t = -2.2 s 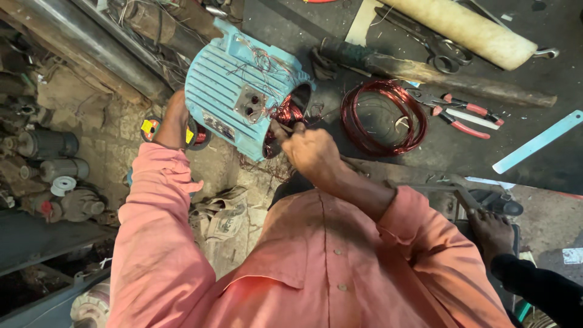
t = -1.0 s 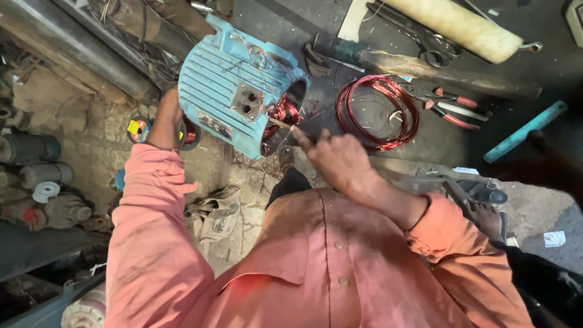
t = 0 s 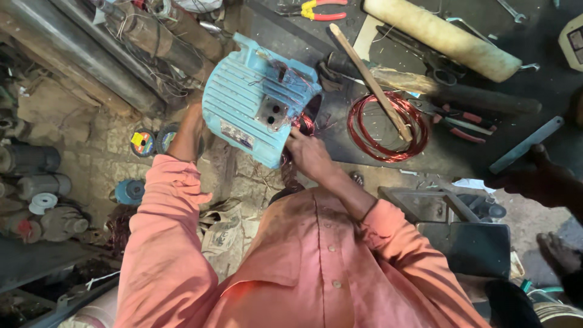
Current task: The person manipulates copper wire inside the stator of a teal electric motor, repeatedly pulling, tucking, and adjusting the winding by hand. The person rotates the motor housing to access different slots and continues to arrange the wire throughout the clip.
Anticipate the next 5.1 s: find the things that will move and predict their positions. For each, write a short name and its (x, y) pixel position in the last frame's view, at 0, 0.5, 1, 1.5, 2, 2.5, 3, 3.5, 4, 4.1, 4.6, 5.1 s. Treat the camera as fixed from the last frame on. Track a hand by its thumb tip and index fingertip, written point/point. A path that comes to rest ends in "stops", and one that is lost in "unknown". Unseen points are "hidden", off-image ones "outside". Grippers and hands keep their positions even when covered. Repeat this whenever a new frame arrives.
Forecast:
teal electric motor housing: (260, 102) (260, 101) (260, 107) (258, 113) (261, 108) (265, 103) (268, 103) (259, 117) (244, 122) stops
wooden-handled hammer with green band: (423, 86) (423, 86) (423, 86) (423, 86) (423, 86) (423, 86) (423, 86) (423, 86) (423, 86) (423, 86) (428, 72) (410, 70)
left hand: (216, 97)/(221, 93) (217, 96)/(223, 95) (223, 99)/(229, 98) (221, 106)/(226, 104) (222, 108)/(225, 106) (222, 114)/(225, 110) (223, 116)/(225, 111) (230, 121)/(233, 115) (212, 120)/(207, 108) (197, 121)/(188, 114) (298, 180)/(290, 174) (316, 182)/(311, 174)
right hand: (294, 148)/(283, 139) (306, 150)/(286, 135) (304, 154)/(285, 138) (305, 156)/(289, 138) (309, 158)/(290, 143) (305, 155)/(287, 139) (309, 150)/(293, 139) (304, 162)/(283, 148) (388, 126)/(393, 121) (416, 116)/(423, 107) (427, 69)/(444, 63) (425, 133)/(432, 129)

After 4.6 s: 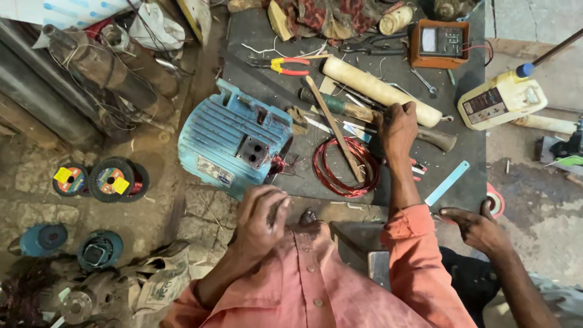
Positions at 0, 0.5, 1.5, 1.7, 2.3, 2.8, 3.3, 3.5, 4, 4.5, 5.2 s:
left hand: (287, 199)/(281, 193) (300, 201)/(298, 195) (262, 158)/(256, 156) (265, 157)/(258, 154) (270, 159)/(263, 158) (262, 158)/(256, 157) (260, 158)/(254, 157) (260, 160)/(255, 159) (261, 159)/(255, 159) (263, 162)/(257, 161) (267, 157)/(261, 156)
right hand: (378, 117)/(390, 115) (373, 165)/(378, 162) (363, 131)/(364, 135) (354, 134)/(358, 129) (373, 129)/(376, 134) (353, 137)/(361, 129) (356, 134)/(357, 136) (351, 130)/(352, 135) (351, 129)/(352, 136) (352, 121)/(354, 124) (363, 126)/(366, 120)

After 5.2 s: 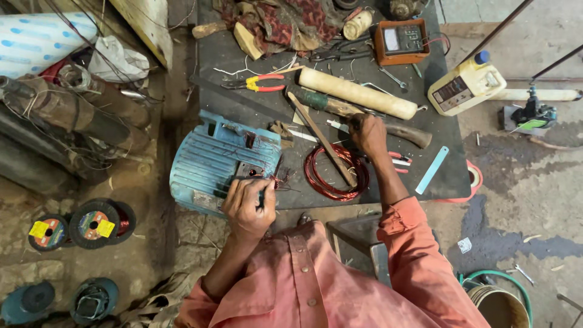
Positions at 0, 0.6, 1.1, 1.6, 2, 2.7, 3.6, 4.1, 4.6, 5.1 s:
wooden-handled hammer with green band: (361, 116) (361, 118) (372, 108) stops
white insulation strip: (303, 136) (303, 136) (303, 136) (300, 133) (305, 138) (339, 199) (316, 183) (309, 166) (301, 166) (296, 164)
left hand: (271, 180)/(266, 181) (272, 182)/(266, 181) (271, 181)/(266, 180) (272, 180)/(267, 180) (272, 181)/(267, 181) (314, 198)/(314, 185) (305, 206)/(283, 184) (294, 176)/(277, 169) stops
right hand: (350, 126)/(352, 120) (353, 124)/(355, 127) (341, 132)/(342, 133) (312, 132)/(317, 139) (319, 142)/(323, 132) (339, 195)/(338, 186) (311, 185)/(305, 177) (292, 171)/(285, 162) (290, 175)/(278, 164) (288, 175)/(278, 167)

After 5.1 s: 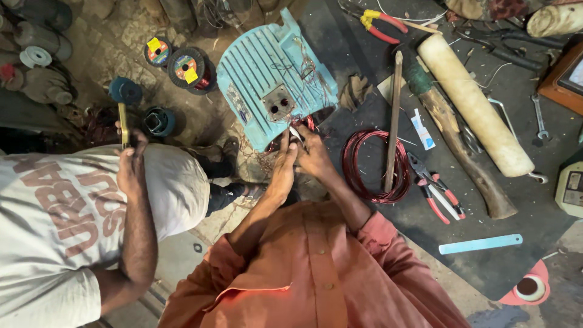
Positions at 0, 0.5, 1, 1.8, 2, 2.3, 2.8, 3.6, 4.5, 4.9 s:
teal electric motor housing: (276, 82) (276, 82) (276, 82) (276, 82) (276, 82) (276, 82) (264, 90) (271, 92) (254, 104) (255, 103)
white insulation strip: (296, 134) (290, 135) (288, 141) (289, 141) (290, 141) (293, 147) (255, 140) hidden (275, 154) (276, 155)
left hand: (293, 147)/(286, 130) (291, 146)/(284, 131) (290, 147)/(285, 134) (294, 146)/(283, 131) (295, 146)/(284, 133) (296, 148)/(288, 136) (289, 180)/(291, 156) (297, 152)/(290, 134) (291, 152)/(276, 140) (294, 156)/(278, 140)
right hand: (295, 145)/(293, 130) (293, 141)/(288, 130) (292, 144)/(284, 136) (291, 146)/(288, 134) (290, 146)/(286, 135) (292, 148)/(288, 135) (286, 144)/(286, 128) (289, 147)/(288, 141) (294, 160)/(281, 141) (292, 154)/(282, 139)

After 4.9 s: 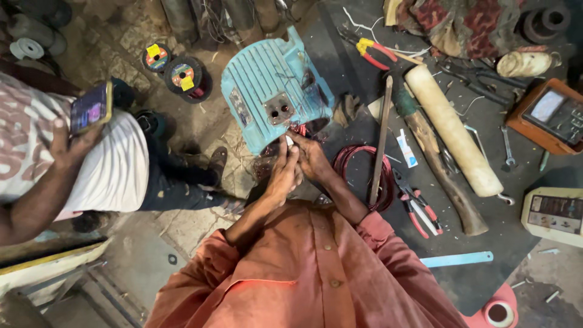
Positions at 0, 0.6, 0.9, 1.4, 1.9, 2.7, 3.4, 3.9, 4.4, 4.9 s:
teal electric motor housing: (276, 90) (276, 90) (276, 90) (276, 90) (276, 90) (276, 90) (280, 71) (270, 52) (262, 59) (258, 62)
left hand: (296, 149)/(281, 133) (297, 149)/(285, 132) (293, 150)/(282, 135) (297, 145)/(285, 128) (297, 157)/(286, 142) (290, 166)/(290, 148) (204, 67)/(207, 69) (279, 75)/(289, 66) (263, 82)/(259, 78) (253, 71)/(260, 70)
right hand: (294, 148)/(285, 132) (291, 147)/(286, 132) (292, 145)/(287, 132) (292, 140)/(290, 130) (291, 145)/(290, 139) (296, 136)/(295, 130) (293, 133)/(299, 127) (317, 147)/(331, 142) (292, 148)/(305, 143) (297, 164)/(311, 166)

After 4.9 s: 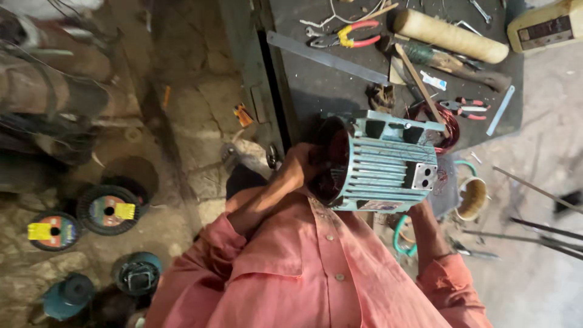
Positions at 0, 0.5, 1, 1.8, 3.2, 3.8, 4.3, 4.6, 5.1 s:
teal electric motor housing: (378, 164) (379, 170) (374, 174) (377, 179) (377, 173) (383, 176) (391, 178) (398, 176) (396, 181)
left hand: (327, 164)/(324, 156) (330, 174)/(326, 170) (329, 177)/(320, 178) (329, 177)/(325, 178) (334, 171)/(328, 166) (330, 174)/(328, 169) (330, 163)/(330, 167) (321, 141)/(329, 151) (340, 162)/(336, 160)
right hand: (395, 177)/(398, 166) (394, 174)/(397, 163) (397, 173)/(400, 161) (398, 175)/(402, 163) (388, 175)/(391, 161) (378, 183)/(377, 165) (385, 181)/(389, 158) (390, 180)/(392, 158) (383, 182)/(393, 156)

